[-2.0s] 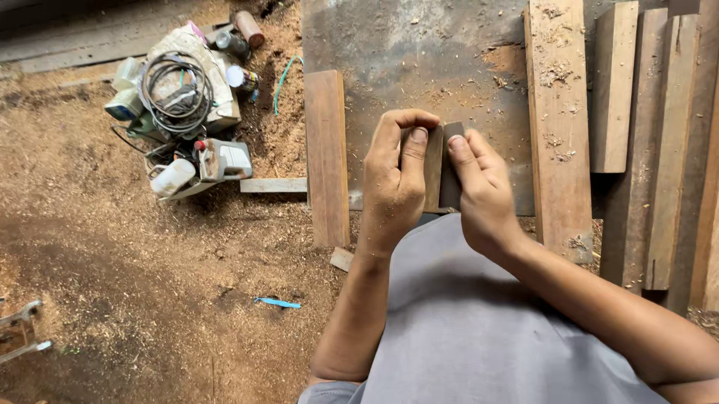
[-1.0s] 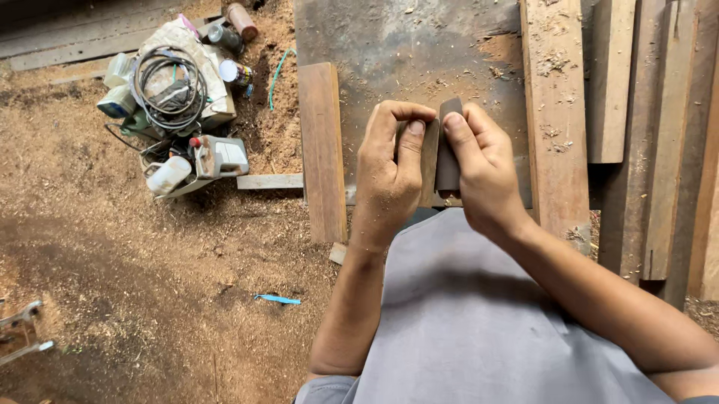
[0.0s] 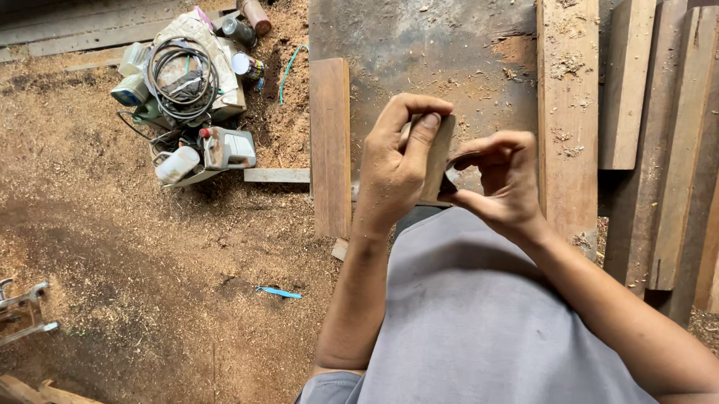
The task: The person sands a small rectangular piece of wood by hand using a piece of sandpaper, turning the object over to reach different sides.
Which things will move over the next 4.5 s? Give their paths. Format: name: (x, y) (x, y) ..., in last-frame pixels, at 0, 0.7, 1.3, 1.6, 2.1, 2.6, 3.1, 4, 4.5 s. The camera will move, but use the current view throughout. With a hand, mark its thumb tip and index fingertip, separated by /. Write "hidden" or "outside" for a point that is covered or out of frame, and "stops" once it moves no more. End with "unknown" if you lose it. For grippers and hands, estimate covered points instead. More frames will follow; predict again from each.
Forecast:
dark brown sandpaper piece: (449, 180) (456, 168) (443, 185) (445, 184) (444, 191) (455, 160) (450, 161) (458, 154) (462, 139)
left hand: (435, 111)/(446, 107) (435, 113)/(445, 109) (423, 112)/(433, 106) (426, 114)/(436, 108) (422, 120)/(432, 114) (433, 114)/(444, 110) (430, 120)/(439, 113) (434, 120)/(445, 116) (434, 124)/(445, 117)
right hand: (446, 200)/(473, 147) (453, 185)/(468, 147) (439, 209)/(451, 171) (441, 211)/(452, 167) (444, 222)/(456, 171) (441, 190)/(453, 145) (452, 191)/(459, 145) (455, 176)/(465, 137) (455, 158)/(462, 121)

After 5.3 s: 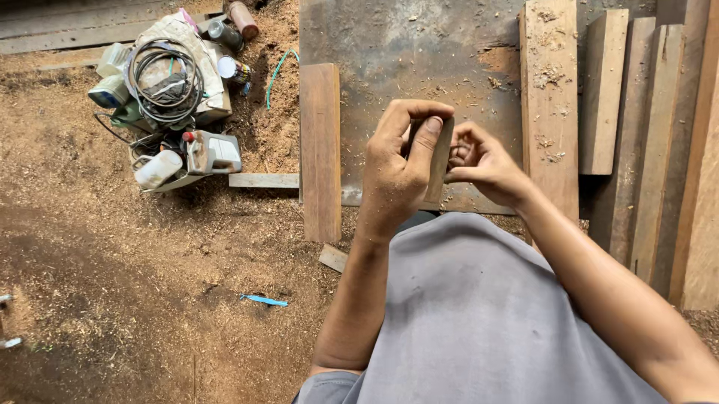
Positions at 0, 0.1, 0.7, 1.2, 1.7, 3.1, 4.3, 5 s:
dark brown sandpaper piece: (452, 160) (455, 158) (457, 155) (456, 158) (451, 176) (448, 196) stops
right hand: (443, 177)/(445, 140) (442, 180)/(442, 145) (459, 183)/(467, 135) (460, 191)/(474, 137) (447, 209)/(459, 154) (419, 229)/(457, 177) (416, 219)/(454, 171) (417, 223)/(454, 170)

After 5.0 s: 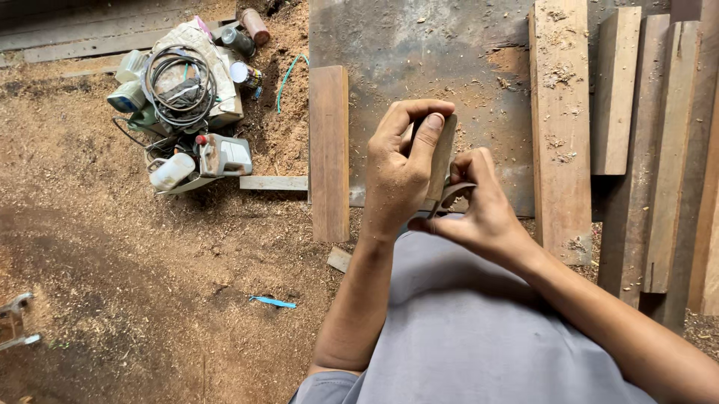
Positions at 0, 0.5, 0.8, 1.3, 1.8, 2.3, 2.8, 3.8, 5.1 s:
small rectangular wood block: (437, 162) (431, 157) (436, 156) (435, 161) (439, 162) (435, 156) (433, 160) (434, 157) (440, 137)
dark brown sandpaper piece: (449, 193) (451, 175) (454, 188) (452, 189) (455, 185) (455, 187) (453, 191) (452, 172) (466, 167)
left hand: (436, 115)/(448, 109) (429, 111)/(441, 105) (435, 113)/(445, 105) (435, 116)/(445, 109) (440, 117)/(450, 111) (435, 114)/(445, 106) (433, 117)/(443, 109) (433, 116)/(445, 108) (464, 117)/(461, 101)
right hand: (418, 223)/(454, 169) (433, 214)/(463, 158) (446, 229)/(470, 170) (437, 217)/(454, 166) (455, 201)/(464, 169) (468, 204)/(474, 179) (462, 199)/(467, 177) (454, 187)/(458, 149) (469, 172)/(483, 132)

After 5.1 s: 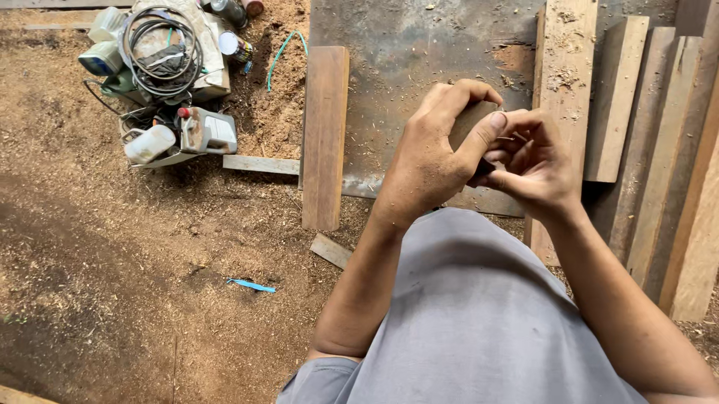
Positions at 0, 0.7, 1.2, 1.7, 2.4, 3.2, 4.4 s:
small rectangular wood block: (470, 132) (474, 153) (461, 153) (439, 156) (432, 155) (421, 153) (407, 147)
dark brown sandpaper piece: (483, 166) (490, 149) (479, 144) (468, 150) (461, 152) (446, 170) (422, 176)
left hand: (500, 114)/(496, 98) (473, 110)/(488, 99) (461, 114)/(475, 106) (442, 119)/(452, 108) (434, 121)/(438, 107) (425, 115)/(432, 102) (412, 111)/(417, 99)
right hand: (486, 172)/(504, 132) (493, 167)/(517, 121) (485, 163)/(504, 119) (465, 147)/(464, 134) (472, 134)/(461, 145) (448, 181)/(443, 164) (422, 199)/(420, 195)

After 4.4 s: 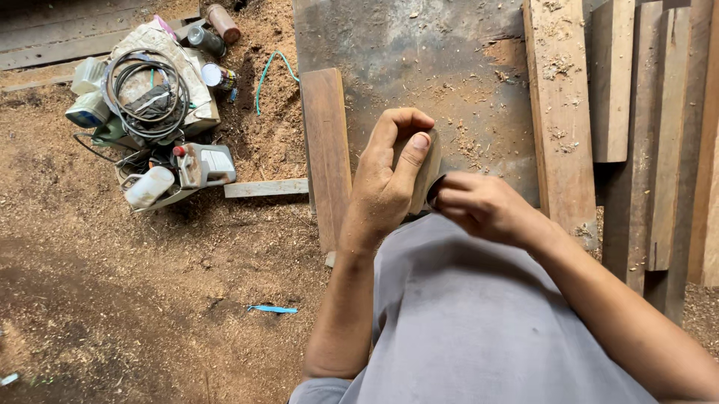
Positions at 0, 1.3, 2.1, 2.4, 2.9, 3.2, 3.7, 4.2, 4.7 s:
small rectangular wood block: (422, 171) (435, 170) (466, 187) (459, 178) (450, 183) (446, 181) (460, 190) (466, 195) (459, 188)
dark brown sandpaper piece: (436, 191) (448, 182) (479, 162) (476, 154) (466, 171) (464, 185) (474, 202) (498, 144) (476, 197)
left hand: (422, 135)/(425, 121) (436, 130)/(445, 118) (456, 159)/(460, 137) (453, 148)/(458, 131) (448, 145)/(457, 131) (442, 143)/(452, 131) (456, 149)/(467, 140) (464, 153)/(476, 143) (456, 147)/(471, 143)
right hand: (439, 213)/(437, 211) (447, 206)/(450, 200) (482, 142)/(477, 161) (481, 134)/(474, 155) (469, 153)/(460, 168) (467, 184)/(474, 199) (486, 177)/(485, 195) (475, 178)/(489, 194) (486, 203)/(487, 217)

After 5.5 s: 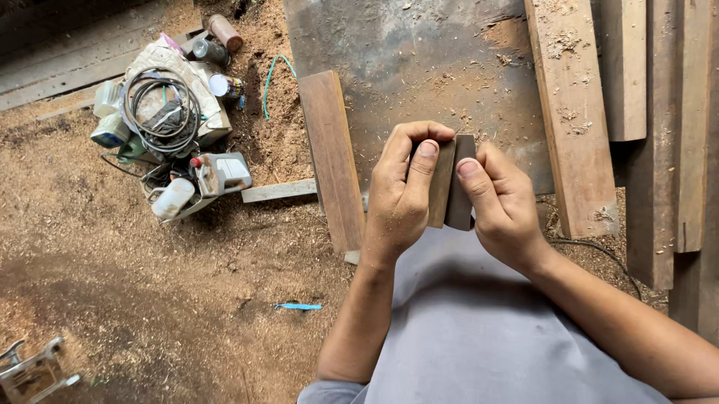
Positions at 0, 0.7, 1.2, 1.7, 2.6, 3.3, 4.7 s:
small rectangular wood block: (438, 184) (435, 185) (434, 184) (447, 184) (427, 196) (435, 221) (400, 211)
dark brown sandpaper piece: (461, 183) (457, 184) (456, 183) (466, 187) (456, 187) (454, 210) (427, 206)
left hand: (428, 144)/(442, 137) (427, 143)/(440, 134) (426, 142)/(440, 134) (436, 143)/(449, 130) (433, 165)/(429, 142) (434, 184)/(433, 167) (396, 176)/(398, 161)
right hand: (467, 164)/(471, 187) (465, 169)/(468, 189) (460, 160)/(461, 183) (470, 153)/(464, 175) (454, 159)/(452, 177) (458, 183)/(462, 205) (433, 197)/(431, 216)

